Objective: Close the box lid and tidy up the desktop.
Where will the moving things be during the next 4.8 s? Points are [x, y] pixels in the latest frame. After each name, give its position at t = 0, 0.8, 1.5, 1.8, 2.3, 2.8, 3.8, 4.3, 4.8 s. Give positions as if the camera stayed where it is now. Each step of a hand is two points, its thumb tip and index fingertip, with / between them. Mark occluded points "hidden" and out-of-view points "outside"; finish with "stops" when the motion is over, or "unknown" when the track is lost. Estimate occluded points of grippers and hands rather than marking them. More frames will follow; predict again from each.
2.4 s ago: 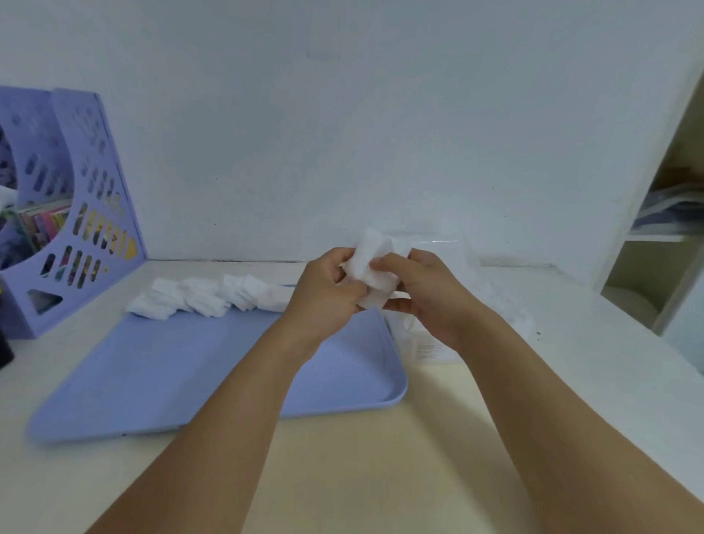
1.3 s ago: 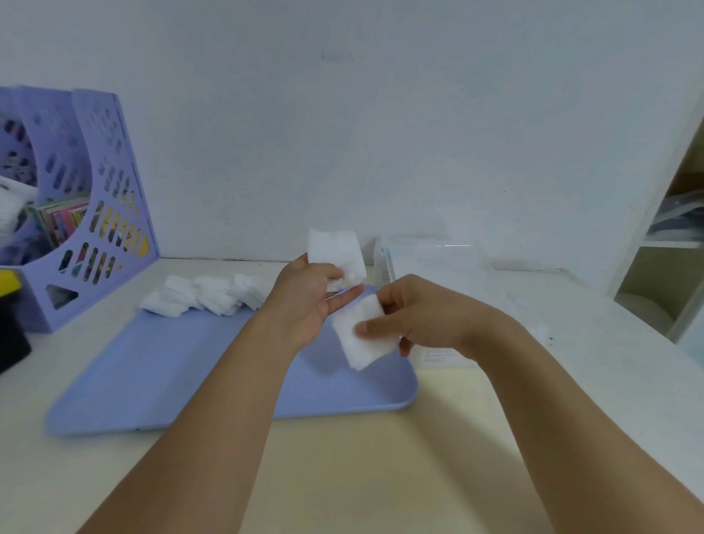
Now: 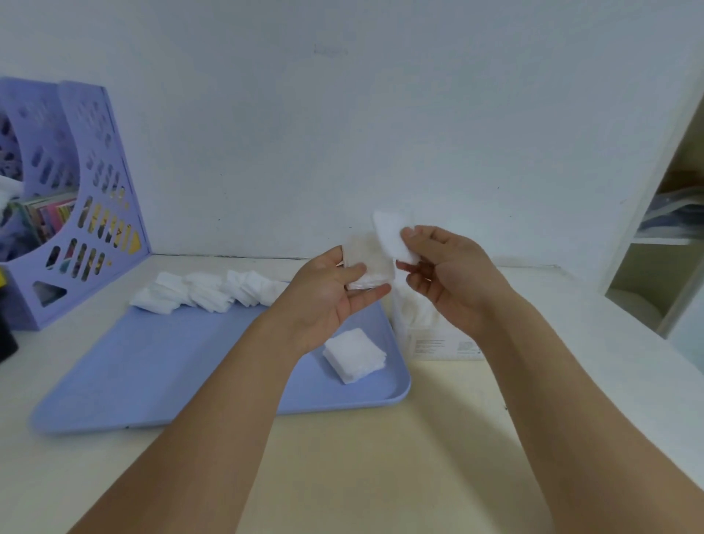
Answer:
stack of white cotton pads: [376, 253] [372, 258] [374, 257] [373, 255] [372, 259] [374, 258] [382, 274] [384, 289] [380, 286]
left hand: [365, 270]/[377, 251] [361, 270]/[379, 251] [367, 269]/[386, 250] [371, 262]/[383, 248] [368, 274]/[383, 251] [384, 269]/[385, 248] [368, 269]/[386, 266] [376, 279]/[397, 275] [382, 262]/[406, 266]
right hand: [404, 233]/[404, 239] [392, 248]/[397, 257] [390, 249]/[395, 258] [385, 247]/[386, 242] [388, 246]/[388, 243] [392, 254]/[385, 224] [410, 265]/[394, 253] [398, 279]/[385, 243] [388, 279]/[369, 257]

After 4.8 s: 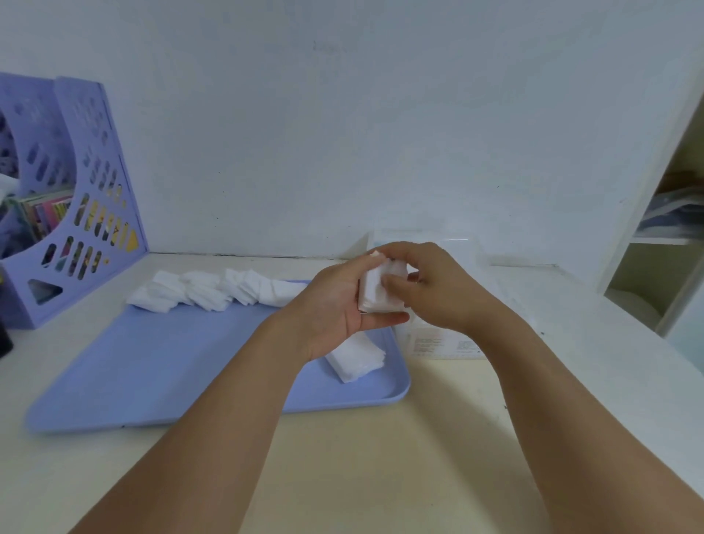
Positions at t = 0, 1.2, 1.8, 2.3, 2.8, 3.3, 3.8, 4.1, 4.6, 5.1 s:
stack of white cotton pads: [380, 285] [380, 281] [379, 283] [376, 280] [417, 253] [483, 309] hidden hidden hidden hidden
stack of white cotton pads: [355, 357] [355, 357] [355, 357] [355, 357] [355, 357] hidden hidden hidden [355, 357] [365, 316]
left hand: [382, 261]/[405, 265] [362, 270]/[381, 265] [378, 242]/[406, 267] [382, 265]/[396, 266] [406, 284]/[386, 254] [433, 333]/[430, 320] [427, 333]/[416, 344] [428, 333]/[418, 343] [356, 345]/[329, 329] [373, 322]/[359, 295]
right hand: [387, 278]/[368, 256] [394, 262]/[396, 260] [389, 261]/[389, 263] [386, 254]/[385, 252] [430, 257]/[433, 257] [482, 300]/[515, 295] [472, 330]/[502, 319] [469, 321]/[509, 278] [394, 269]/[390, 248] [360, 316]/[356, 275]

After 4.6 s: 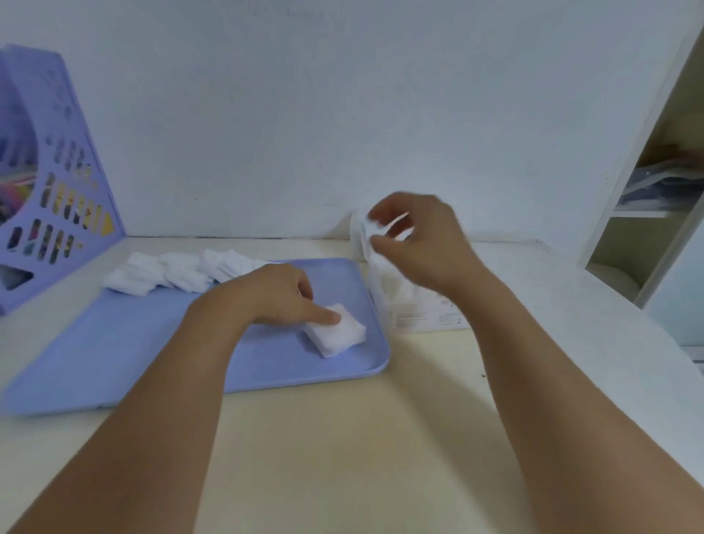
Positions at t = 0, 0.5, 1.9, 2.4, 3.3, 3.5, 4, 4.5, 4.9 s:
stack of white cotton pads: [336, 331] [344, 290] [346, 243] [383, 257] hidden hidden hidden hidden hidden
left hand: [337, 320]/[311, 306] [354, 297]/[340, 271] [327, 218]/[358, 225] [369, 238]/[374, 246] [417, 313]/[402, 313] [422, 312]/[400, 313] [419, 313]/[406, 304] [401, 281]/[401, 275] [230, 257]/[210, 232]
right hand: [373, 243]/[369, 221] [340, 291]/[335, 250] [341, 260]/[339, 198] [377, 252]/[379, 242] [426, 298]/[453, 288] [431, 295]/[455, 280] [440, 295]/[460, 244] [427, 283]/[433, 224] [287, 322]/[300, 266]

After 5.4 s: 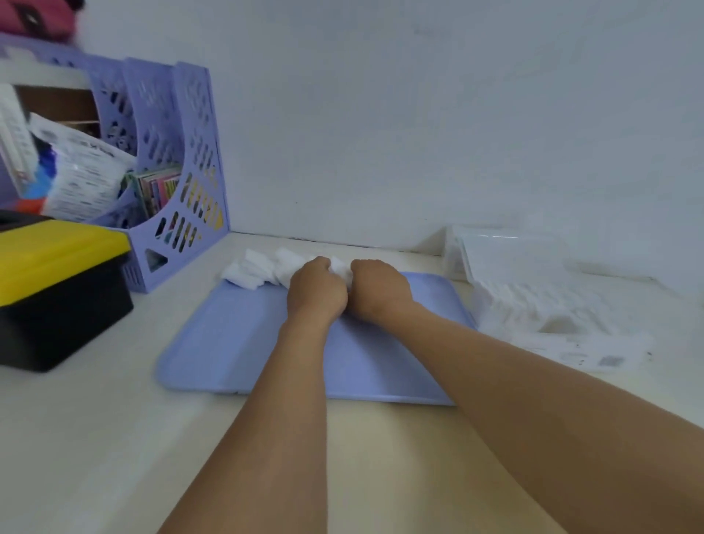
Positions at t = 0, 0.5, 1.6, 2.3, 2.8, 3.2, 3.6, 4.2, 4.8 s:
stack of white cotton pads: [341, 271] [349, 260] [536, 270] [542, 265] [547, 268] [550, 256] [541, 263] [534, 270] [529, 269]
left hand: [324, 280]/[323, 258] [325, 282]/[322, 264] [489, 289]/[501, 256] [485, 298]/[512, 273] [490, 272]/[515, 263] [488, 292]/[519, 274] [496, 279]/[516, 262] [480, 244]/[508, 253] [494, 294]/[509, 260]
right hand: [347, 289]/[355, 286] [372, 265]/[378, 278] [499, 255]/[495, 251] [505, 249]/[502, 243] [503, 257]/[500, 247] [528, 234]/[517, 240] [509, 251]/[507, 269] [497, 260]/[491, 274] [499, 257]/[495, 250]

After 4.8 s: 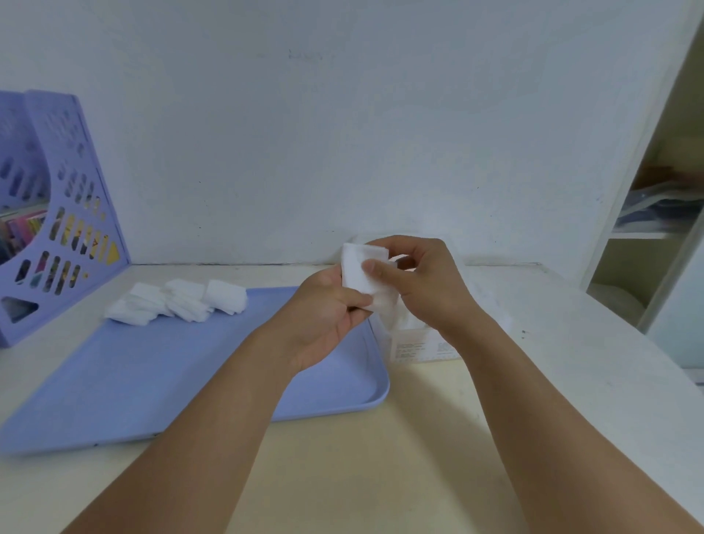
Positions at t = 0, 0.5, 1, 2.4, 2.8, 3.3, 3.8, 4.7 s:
stack of white cotton pads: [366, 274] [371, 270] [353, 271] [350, 272] [350, 273] [352, 277] [353, 277] [364, 287]
left hand: [370, 298]/[384, 264] [365, 293]/[388, 260] [348, 269]/[360, 257] [366, 275]/[367, 260] [377, 266]/[375, 261] [376, 278]/[377, 265] [343, 265]/[358, 258] [380, 262]/[395, 273]
right hand: [371, 263]/[365, 256] [380, 253]/[376, 262] [393, 232]/[385, 245] [370, 260]/[360, 276] [371, 264]/[358, 271] [359, 270]/[362, 281] [368, 269]/[371, 283] [337, 339]/[335, 246]

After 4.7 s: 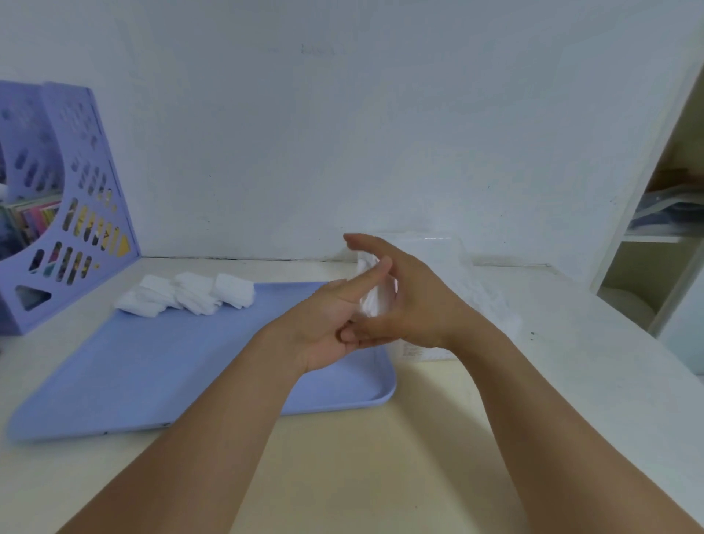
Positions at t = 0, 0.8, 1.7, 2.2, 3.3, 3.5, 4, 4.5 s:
stack of white cotton pads: [374, 284] [369, 297] [365, 284] [360, 271] hidden hidden hidden hidden
left hand: [390, 259]/[405, 271] [401, 297]/[408, 284] [356, 238]/[391, 265] [347, 226]/[363, 247] [415, 341]/[408, 331] [416, 341]/[410, 331] [415, 343]/[416, 321] [253, 265]/[244, 251]
right hand: [345, 335]/[345, 242] [387, 312]/[360, 258] [366, 279]/[351, 259] [350, 259]/[351, 233] [421, 321]/[430, 288] [418, 320]/[434, 285] [435, 324]/[448, 274] [284, 295]/[288, 261]

